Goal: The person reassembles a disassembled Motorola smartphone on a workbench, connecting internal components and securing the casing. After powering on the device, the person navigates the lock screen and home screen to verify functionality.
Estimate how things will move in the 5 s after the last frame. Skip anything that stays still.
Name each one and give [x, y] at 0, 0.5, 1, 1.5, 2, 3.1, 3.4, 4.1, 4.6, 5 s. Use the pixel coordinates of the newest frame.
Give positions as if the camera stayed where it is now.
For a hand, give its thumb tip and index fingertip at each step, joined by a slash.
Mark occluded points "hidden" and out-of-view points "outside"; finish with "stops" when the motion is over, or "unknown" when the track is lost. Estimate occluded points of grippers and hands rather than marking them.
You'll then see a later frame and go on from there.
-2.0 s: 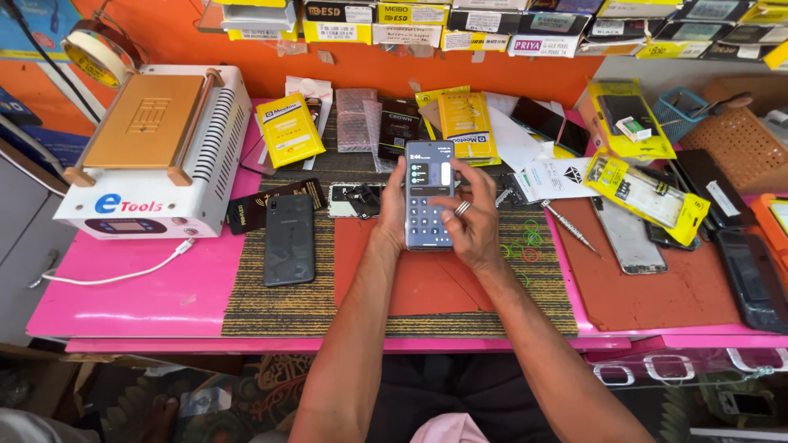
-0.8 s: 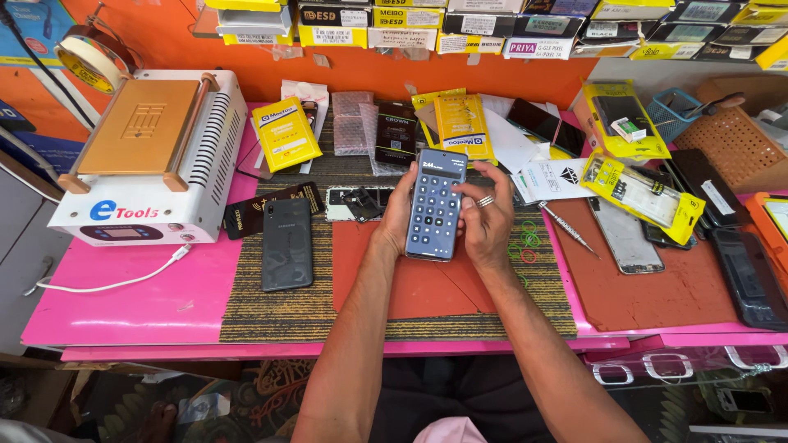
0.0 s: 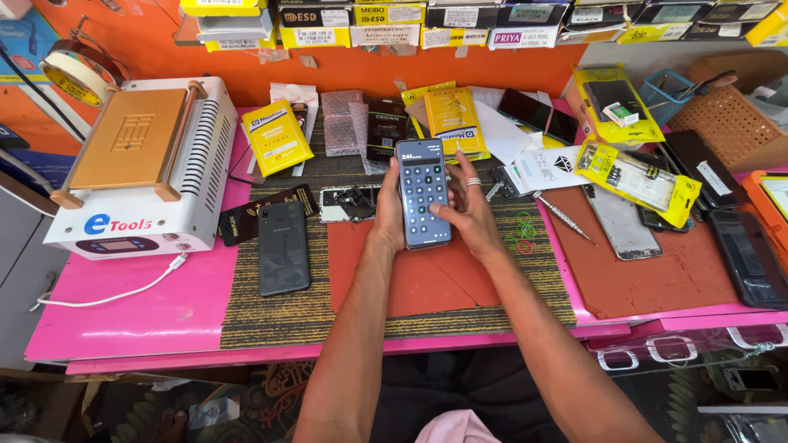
left hand: [388, 158]/[444, 171] [387, 157]/[438, 165] [390, 157]/[445, 172] [405, 158]/[449, 172] [406, 158]/[451, 173] [403, 160]/[445, 169] [403, 160]/[445, 168] [404, 157]/[452, 175] [405, 156]/[446, 166] [410, 162]/[450, 174]
right hand: [432, 209]/[459, 152] [445, 197]/[448, 162] [431, 235]/[448, 156] [458, 190]/[452, 180] [462, 188]/[450, 188] [456, 190]/[450, 169] [452, 195]/[448, 174] [456, 190]/[482, 147] [449, 195]/[446, 182] [461, 187]/[460, 161]

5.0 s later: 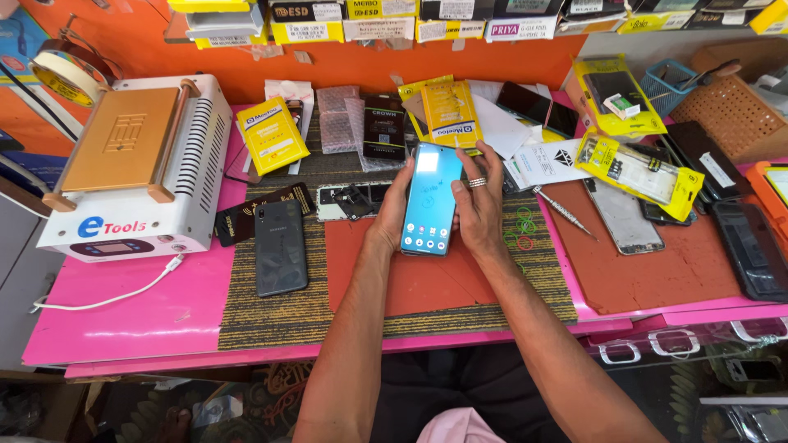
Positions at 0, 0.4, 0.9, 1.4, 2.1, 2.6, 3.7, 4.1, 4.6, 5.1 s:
Motorola smartphone with lit screen: [431, 199] [430, 197] [430, 198] [430, 198] [427, 196] [419, 190] [411, 188] [413, 186] [416, 189] [419, 191]
left hand: [406, 158]/[448, 170] [402, 155]/[452, 177] [403, 157]/[446, 169] [403, 157]/[448, 173] [396, 153]/[449, 177] [381, 153]/[439, 168] [373, 153]/[434, 162] [374, 152]/[434, 160] [380, 154]/[434, 161] [386, 154]/[432, 158]
right hand: [458, 183]/[457, 157] [466, 181]/[455, 177] [452, 190]/[439, 186] [460, 186]/[448, 169] [463, 182]/[470, 148] [455, 179]/[473, 139] [425, 218]/[444, 155] [418, 222]/[445, 152] [433, 204]/[445, 154] [440, 194]/[446, 154]

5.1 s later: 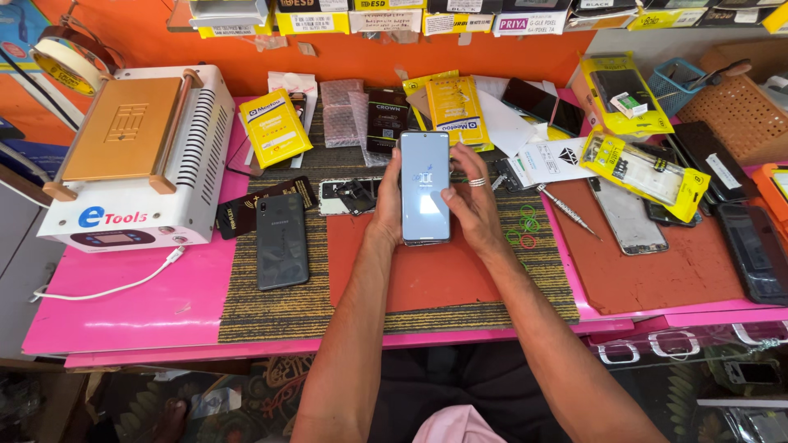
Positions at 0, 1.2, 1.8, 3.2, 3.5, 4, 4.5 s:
right hand: [446, 191]/[453, 150] [454, 183]/[450, 168] [433, 206]/[465, 146] [414, 225]/[445, 148] [428, 208]/[454, 147] [436, 203]/[445, 156] [437, 214]/[442, 157]

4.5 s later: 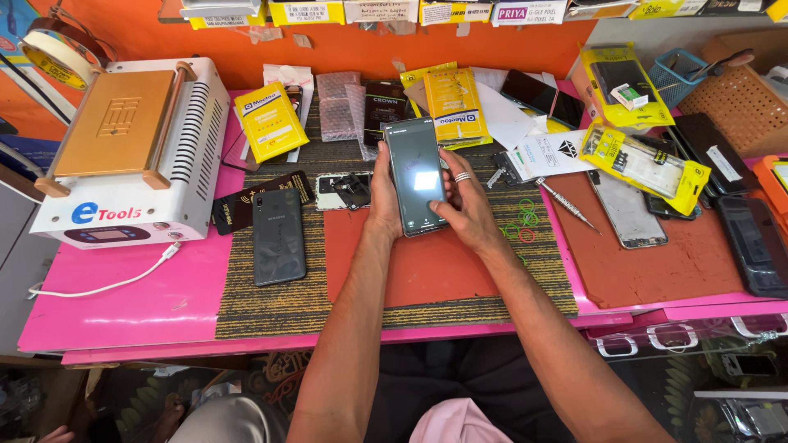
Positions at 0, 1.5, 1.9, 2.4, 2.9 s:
left hand: [375, 145]/[437, 155] [379, 144]/[426, 145] [378, 142]/[424, 144] [379, 143]/[433, 148] [377, 144]/[428, 150]
right hand: [435, 209]/[440, 152] [441, 192]/[430, 172] [420, 205]/[406, 189] [437, 198]/[430, 181] [442, 200]/[428, 187]

